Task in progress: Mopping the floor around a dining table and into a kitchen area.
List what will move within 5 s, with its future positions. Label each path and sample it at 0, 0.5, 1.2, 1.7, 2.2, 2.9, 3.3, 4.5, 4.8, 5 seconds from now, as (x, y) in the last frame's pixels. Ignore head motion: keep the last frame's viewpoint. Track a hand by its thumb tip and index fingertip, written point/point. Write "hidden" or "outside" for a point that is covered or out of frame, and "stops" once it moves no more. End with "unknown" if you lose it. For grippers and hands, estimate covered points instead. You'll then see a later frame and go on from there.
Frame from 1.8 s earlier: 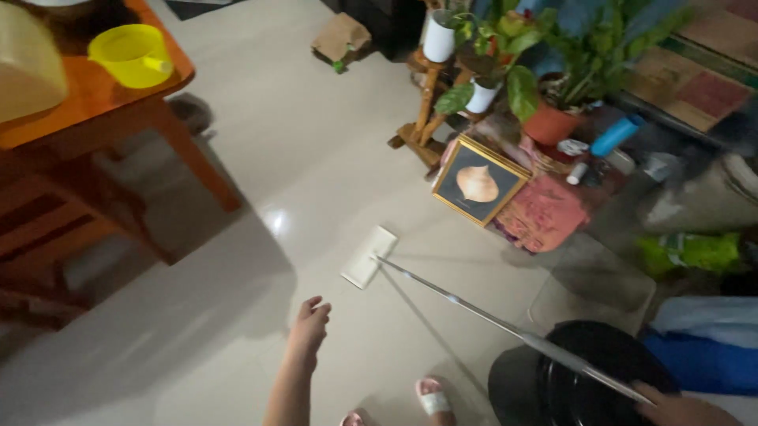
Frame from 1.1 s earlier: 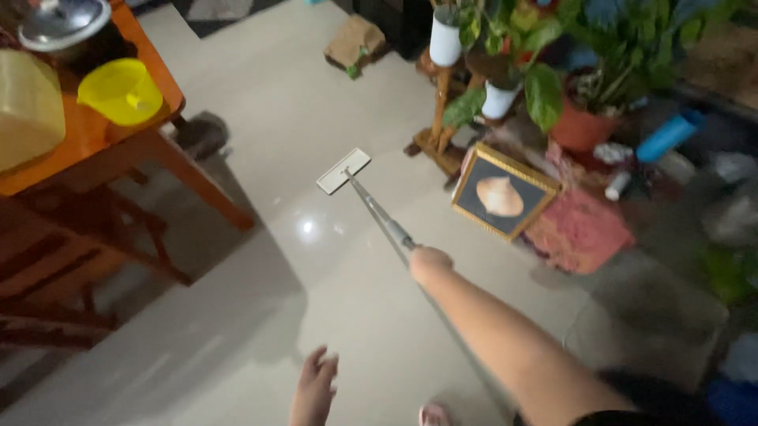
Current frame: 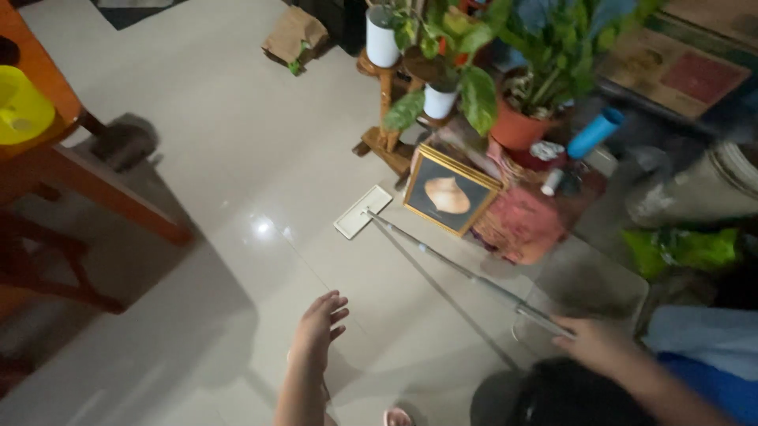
flat mop with white head and metal pole: (438, 257) (395, 206) (333, 139) (313, 55) (301, 23) (296, 22) (312, 94) (297, 121) (289, 106) (287, 81)
left hand: (333, 300)/(337, 292) (284, 254)/(286, 251) (254, 176)/(258, 180) (239, 201)/(240, 203) (265, 175)/(261, 178) (267, 169)/(262, 174) (263, 177)/(258, 181) (265, 197)/(264, 195) (301, 170)/(300, 156) (301, 153)/(286, 121)
right hand: (555, 340)/(552, 317) (496, 273)/(492, 244) (374, 208)/(386, 201) (343, 103)/(359, 92) (327, 57)/(331, 62) (328, 76)/(333, 81) (358, 145)/(359, 134) (318, 165)/(323, 153) (301, 146)/(304, 136) (288, 102)/(292, 103)

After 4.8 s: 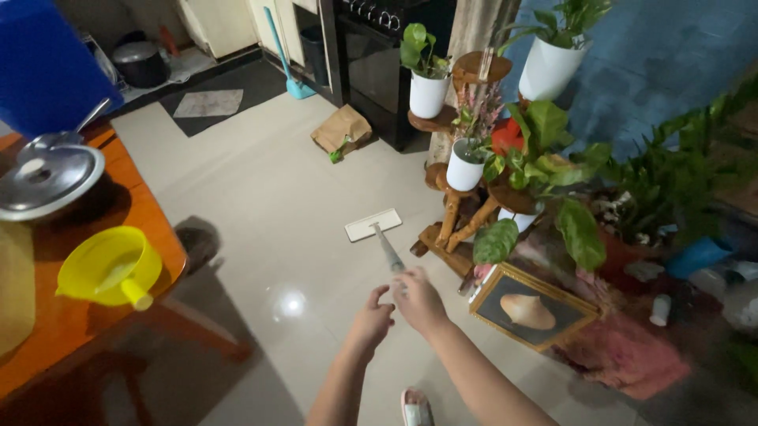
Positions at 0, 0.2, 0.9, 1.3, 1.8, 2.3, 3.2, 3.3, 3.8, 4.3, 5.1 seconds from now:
flat mop with white head and metal pole: (385, 244) (388, 224) (378, 164) (377, 118) (375, 95) (376, 83) (376, 84) (376, 85) (380, 95) (384, 134) (384, 202)
left hand: (392, 305)/(386, 287) (389, 284)/(373, 251) (405, 206)/(402, 193) (403, 165)/(401, 160) (402, 126)/(401, 125) (401, 106)/(399, 105) (394, 114)/(392, 113) (395, 117)/(393, 115) (403, 118)/(402, 118) (428, 166)/(424, 162) (449, 228)/(447, 227)
right hand: (396, 284)/(398, 273) (388, 244)/(391, 244) (388, 186)/(392, 188) (388, 143)/(390, 145) (391, 109)/(392, 109) (389, 94)/(389, 95) (382, 93)/(383, 93) (383, 95)/(384, 94) (392, 107)/(392, 107) (416, 149)/(419, 149) (472, 215)/(470, 222)

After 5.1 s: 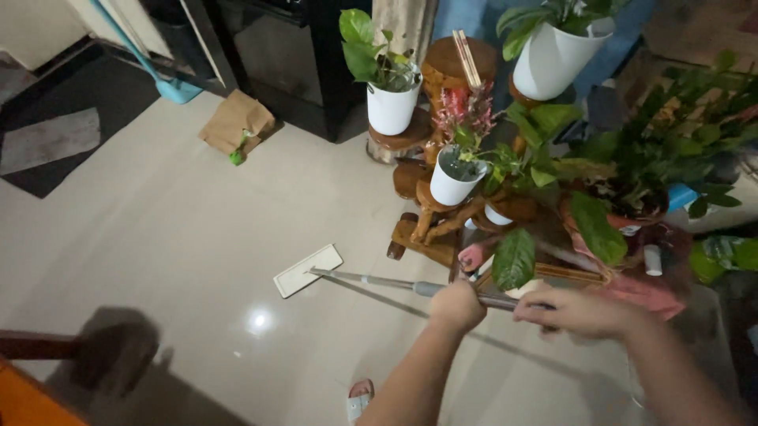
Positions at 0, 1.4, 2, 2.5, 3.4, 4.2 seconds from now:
flat mop with white head and metal pole: (385, 282) outside outside outside outside outside
left hand: (477, 301)/(471, 295) outside outside outside outside outside
right hand: (526, 320)/(520, 322) outside outside outside outside outside

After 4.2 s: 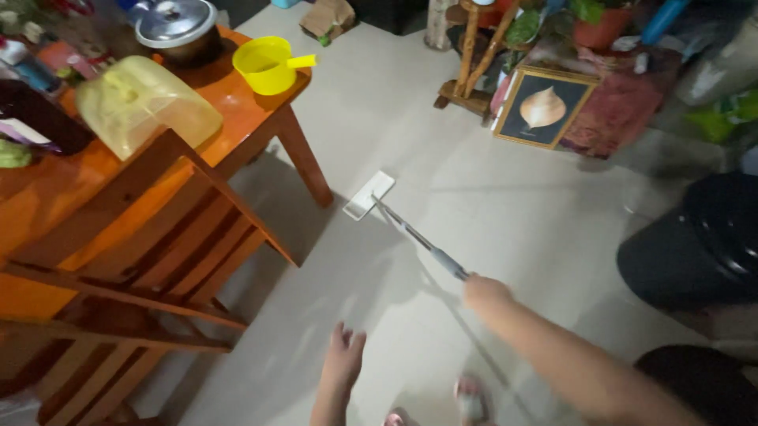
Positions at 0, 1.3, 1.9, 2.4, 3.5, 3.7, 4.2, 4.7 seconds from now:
flat mop with white head and metal pole: (412, 233) (489, 366) (498, 265) (493, 211) (498, 274) (517, 247) (547, 221) (505, 288)
left hand: (362, 334)/(338, 325) (351, 355)/(335, 325) (347, 315)/(327, 299) (329, 279)/(314, 266) (369, 240)/(360, 227) (354, 257)/(347, 243) (343, 269)/(337, 257) (368, 258)/(365, 247)
right hand: (479, 294)/(483, 289) outside (514, 343)/(516, 339) (494, 269)/(502, 264) (469, 366)/(492, 351) (488, 320)/(508, 309) (505, 308)/(515, 299) (483, 370)/(497, 358)

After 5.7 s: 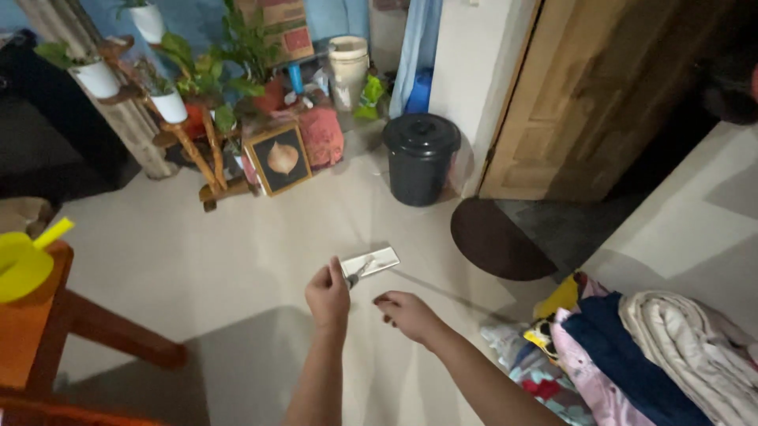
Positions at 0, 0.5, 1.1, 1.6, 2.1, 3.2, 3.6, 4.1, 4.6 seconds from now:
flat mop with white head and metal pole: (359, 272) (421, 284) (380, 242) (418, 220) (447, 232) (380, 147) (364, 125) (355, 110) (366, 134)
left hand: (331, 260)/(337, 285) (416, 288)/(415, 309) (429, 196)/(432, 209) (422, 177)/(422, 181) (420, 242)/(424, 231) (380, 162)/(380, 159) (376, 144)/(377, 145) (359, 126)/(370, 128) (398, 147)/(387, 140)
right hand: (377, 306)/(370, 309) (437, 323)/(422, 332) (424, 206)/(423, 190) (413, 169)/(413, 157) (485, 229)/(489, 231) (388, 147)/(393, 155) (371, 115)/(373, 120) (362, 96)/(362, 100) (379, 117)/(377, 124)

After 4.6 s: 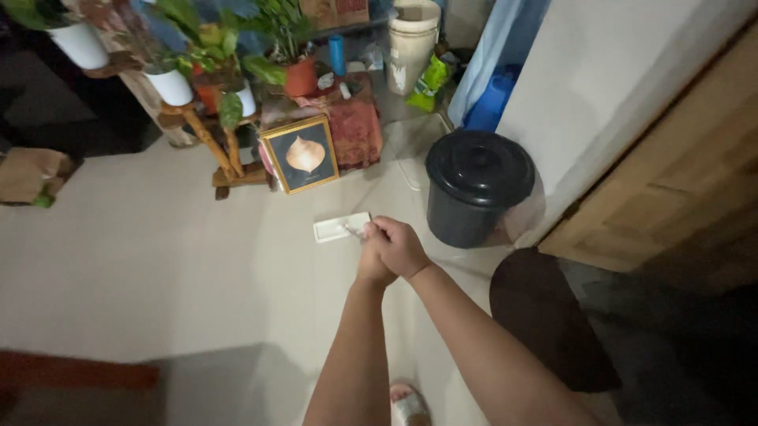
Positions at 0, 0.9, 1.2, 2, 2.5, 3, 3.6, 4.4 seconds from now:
flat mop with white head and metal pole: (355, 233) outside (325, 381) (255, 270) (198, 207) (207, 191) (258, 248) (316, 357)
left hand: (405, 247)/(394, 231) (386, 402)/(382, 394) (385, 361)/(386, 357) (312, 286)/(300, 287) (258, 234)/(252, 233) (266, 230)/(264, 221) (325, 255)/(321, 255) (410, 344)/(401, 334)
right hand: (370, 228)/(368, 233) outside (361, 384)/(358, 399) (281, 299)/(287, 305) (217, 231)/(226, 235) (232, 210)/(237, 217) (308, 253)/(309, 265) (404, 351)/(406, 373)

